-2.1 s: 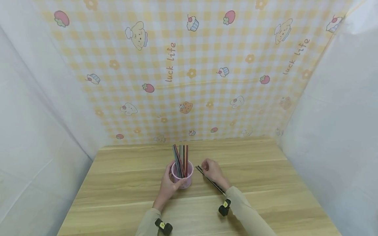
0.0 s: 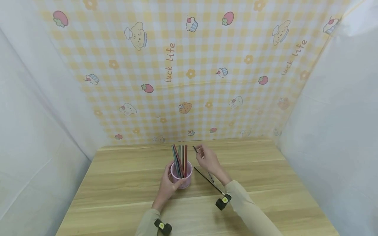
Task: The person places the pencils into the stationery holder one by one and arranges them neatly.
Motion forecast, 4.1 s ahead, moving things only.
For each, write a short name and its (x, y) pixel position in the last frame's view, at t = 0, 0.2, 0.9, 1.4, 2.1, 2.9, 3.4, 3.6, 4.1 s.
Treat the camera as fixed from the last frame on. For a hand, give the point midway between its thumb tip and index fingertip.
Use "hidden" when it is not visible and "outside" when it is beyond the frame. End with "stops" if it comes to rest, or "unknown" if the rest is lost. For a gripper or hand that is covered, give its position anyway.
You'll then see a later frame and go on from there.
dark gray pencil: (204, 165) (203, 163) (194, 152) (187, 153) (185, 162) hidden hidden hidden hidden
right hand: (194, 153) (193, 149) (189, 137) (184, 137) (182, 147) (184, 154) (191, 154) (193, 156) (195, 165)

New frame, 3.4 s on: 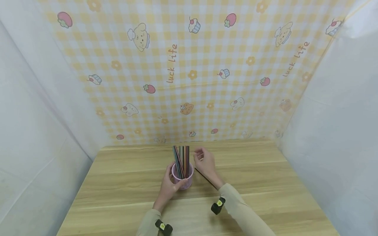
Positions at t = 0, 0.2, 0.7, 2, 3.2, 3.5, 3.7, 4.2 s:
black pencil: (210, 182) (210, 182) (210, 182) (210, 182) (205, 169) (202, 162) (200, 155) (190, 150)
right hand: (193, 155) (194, 157) (197, 166) (201, 176) (198, 156) (197, 150) (195, 144) (187, 138)

